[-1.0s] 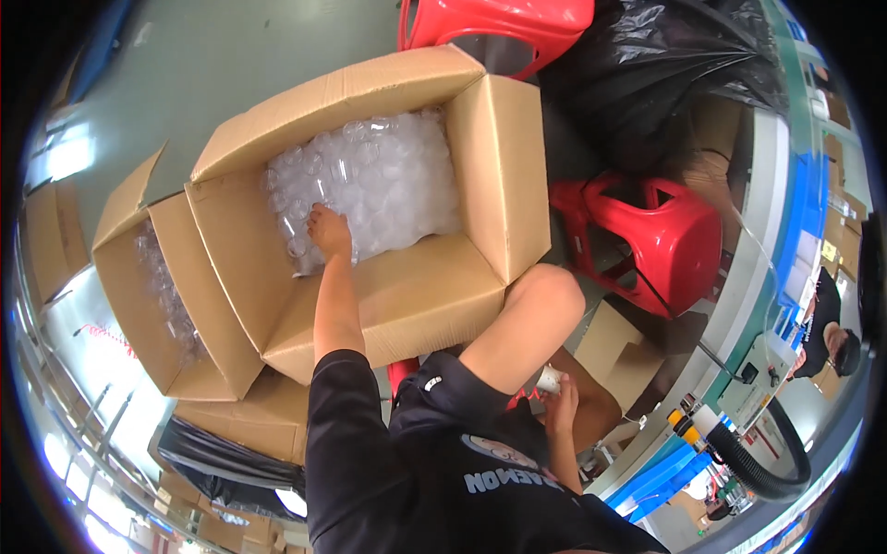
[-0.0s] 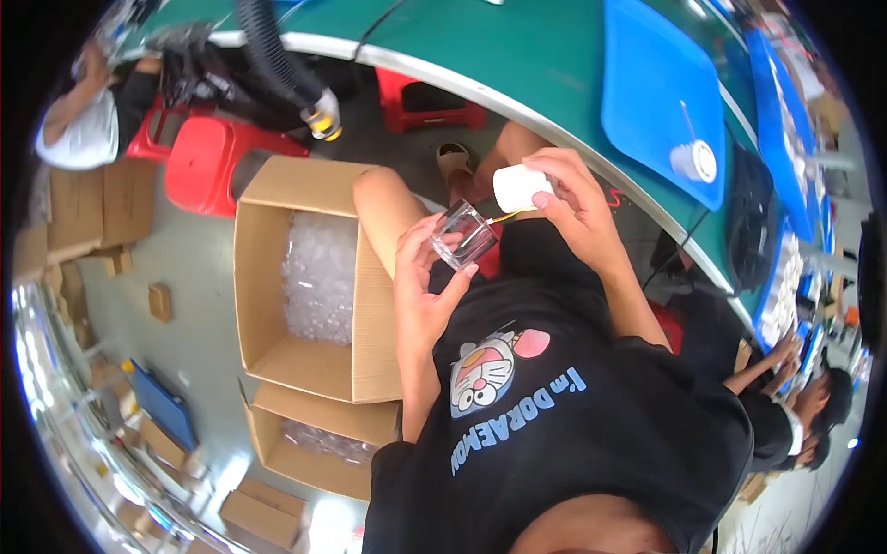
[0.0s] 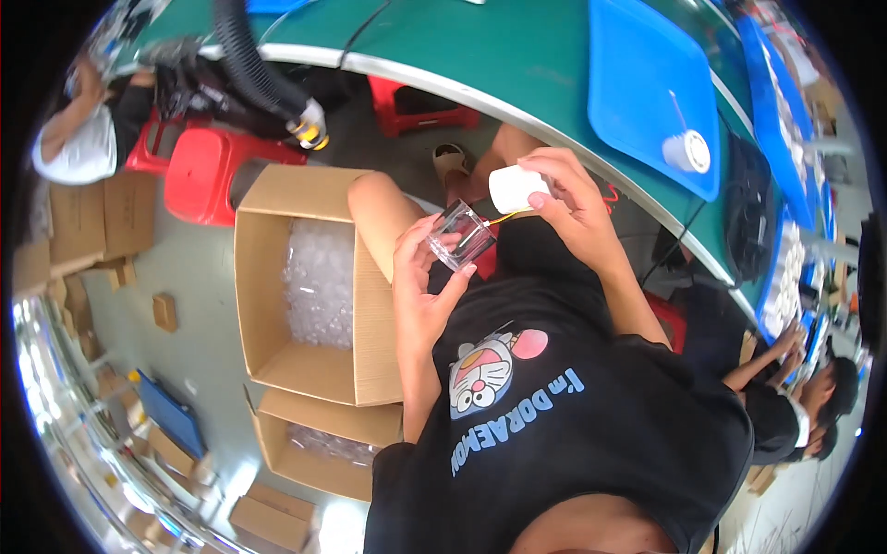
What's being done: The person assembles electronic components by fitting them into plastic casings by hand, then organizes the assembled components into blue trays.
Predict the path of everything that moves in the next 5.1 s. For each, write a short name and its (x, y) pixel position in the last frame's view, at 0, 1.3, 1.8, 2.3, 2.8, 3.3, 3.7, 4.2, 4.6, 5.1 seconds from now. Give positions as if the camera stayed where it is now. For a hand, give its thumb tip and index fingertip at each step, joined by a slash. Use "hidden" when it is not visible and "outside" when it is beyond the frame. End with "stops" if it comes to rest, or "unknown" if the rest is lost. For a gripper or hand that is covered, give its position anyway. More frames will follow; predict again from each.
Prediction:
clear plastic casing: (460, 235) (498, 240) (496, 269) (497, 276) (503, 291) (515, 300) (510, 301) (560, 258) (605, 240) (622, 223)
white cylindrical component with yellow-red wire: (518, 188) (525, 226) (509, 259) (513, 258) (515, 276) (522, 292) (517, 294) (569, 252) (608, 238) (625, 220)
left hand: (473, 270)/(434, 221) (503, 253)/(500, 235) (496, 276)/(492, 268) (491, 271)/(495, 273) (505, 294)/(501, 292) (506, 307)/(501, 306) (517, 315)/(496, 289) (564, 292)/(541, 233) (601, 281)/(582, 217) (629, 263)/(600, 209)
right hand: (533, 198)/(526, 165) (536, 223)/(525, 207) (515, 246)/(501, 244) (522, 248)/(510, 240) (525, 275)/(509, 259) (536, 296)/(520, 268) (534, 301)/(520, 275) (590, 281)/(584, 216) (634, 269)/(623, 199) (667, 229)/(628, 176)

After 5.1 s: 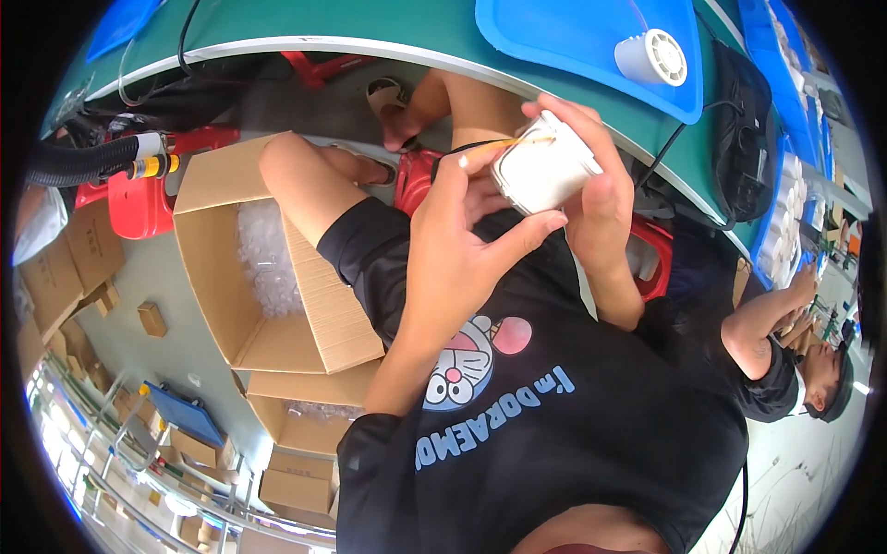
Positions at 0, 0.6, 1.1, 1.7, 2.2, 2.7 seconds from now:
clear plastic casing: (542, 168) (614, 89) (625, 107) (610, 96) (598, 113) outside
white cylindrical component with yellow-red wire: (546, 163) (616, 83) (625, 99) (611, 89) (599, 105) outside
left hand: (559, 223)/(509, 149) (570, 210)/(517, 111) (614, 198)/(621, 10) (556, 202)/outside (547, 228)/outside (590, 40)/outside
right hand: (607, 178)/(552, 97) (583, 169)/(634, 15) (609, 194)/(658, 19) (600, 178)/(685, 18) (606, 202)/(671, 53) (634, 42)/outside

